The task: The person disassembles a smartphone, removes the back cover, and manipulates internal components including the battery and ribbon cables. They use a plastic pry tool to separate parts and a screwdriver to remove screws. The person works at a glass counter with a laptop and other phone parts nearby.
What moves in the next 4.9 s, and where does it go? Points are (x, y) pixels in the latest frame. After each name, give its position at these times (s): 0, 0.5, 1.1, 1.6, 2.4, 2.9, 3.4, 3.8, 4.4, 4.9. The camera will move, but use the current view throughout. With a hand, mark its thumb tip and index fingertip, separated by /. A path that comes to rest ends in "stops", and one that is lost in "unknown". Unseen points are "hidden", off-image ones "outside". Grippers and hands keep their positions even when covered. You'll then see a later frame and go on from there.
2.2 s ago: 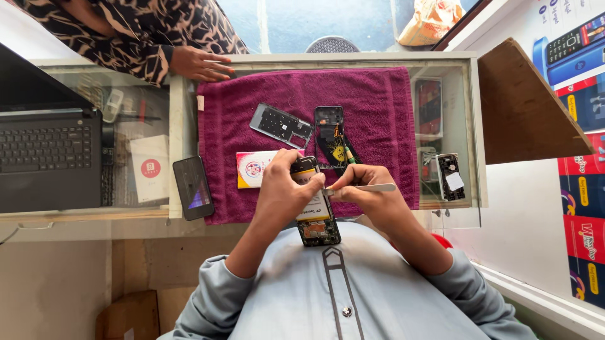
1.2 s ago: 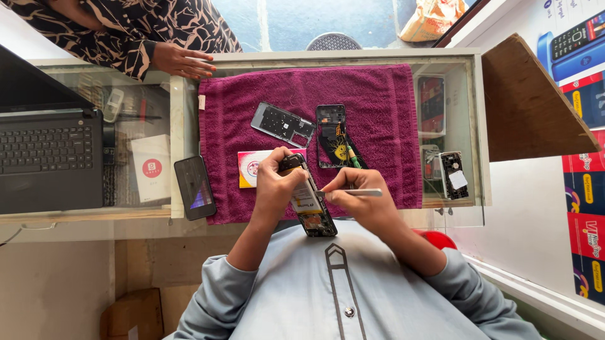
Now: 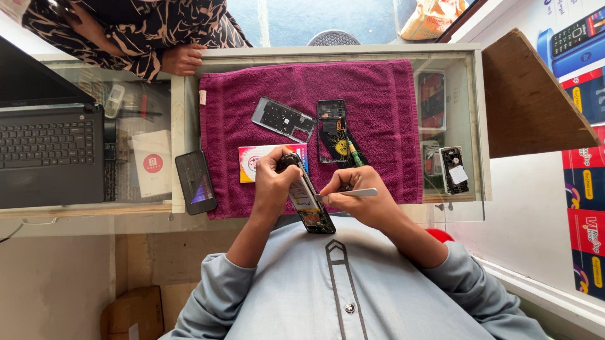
white and yellow phone battery: (301, 191) (301, 193) (298, 193) (299, 195) (298, 193) (298, 192) (300, 196) (303, 201) stops
flat metal pry tool: (350, 194) (348, 192) (340, 201) (325, 208) (337, 182) (340, 185) (319, 199) (319, 205) (323, 199) (315, 195)
right hand: (327, 199)/(326, 199) (322, 199)/(323, 199) (316, 192)/(318, 188) (310, 202)/(310, 194) (314, 185)/(312, 182) (314, 185)/(314, 181) (319, 211)/(331, 222) (323, 219)/(341, 234) (322, 210)/(352, 223) (313, 206)/(351, 214)

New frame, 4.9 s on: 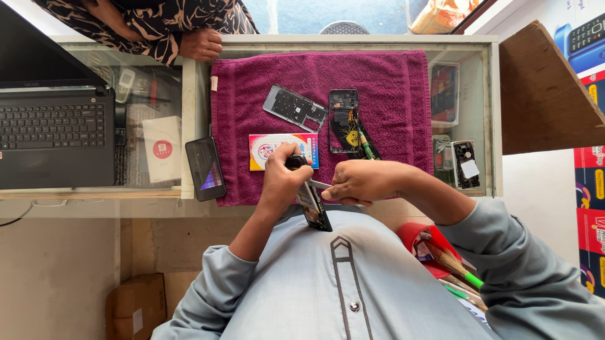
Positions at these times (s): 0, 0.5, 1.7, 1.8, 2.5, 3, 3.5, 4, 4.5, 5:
opened black smartphone body: (310, 194) (308, 186) (332, 183) (333, 183) (336, 185) (340, 189) (339, 185) (341, 180) (345, 177) (347, 177)
white and yellow phone battery: (307, 193) (304, 184) (326, 177) (328, 177) (335, 182) (337, 185) (334, 181) (338, 176) (343, 175) (350, 176)
flat metal pry tool: (323, 186) (333, 172) (362, 150) (360, 150) (353, 162) (357, 163) (352, 174) (364, 155) (371, 144) (375, 148)
left hand: (309, 169)/(301, 167) (303, 161)/(298, 162) (320, 149)/(325, 150) (322, 151)/(328, 151) (333, 155)/(334, 153) (343, 159)/(339, 163) (337, 157)/(337, 150) (343, 142)/(340, 146) (319, 134)/(356, 137) (326, 139)/(363, 152)
right hand: (321, 197)/(359, 206) (337, 186)/(340, 200) (364, 156)/(354, 146) (362, 161)/(357, 150) (360, 171)/(366, 177) (365, 171)/(363, 174) (359, 179)/(370, 178) (345, 169)/(350, 147) (353, 166)/(359, 156) (349, 173)/(370, 156)

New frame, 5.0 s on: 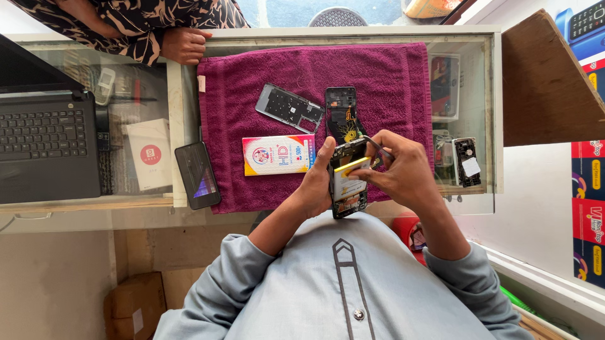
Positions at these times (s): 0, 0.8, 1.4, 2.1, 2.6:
opened black smartphone body: (348, 178) (309, 182) (288, 181) (273, 174) (250, 164)
white and yellow phone battery: (352, 178) (323, 190) (306, 171) (334, 150) (392, 138)
flat metal pry tool: (377, 148) (345, 163) (338, 148) (352, 143) hidden
left hand: (325, 139)/(364, 151) (291, 128)/(334, 156) (305, 170)/(308, 157) (271, 147)/(294, 146) (225, 122)/(271, 129)
right hand: (352, 174)/(373, 157) (328, 188)/(331, 163) (337, 157)/(319, 144) (337, 142)/(333, 141) (395, 142)/(404, 137)

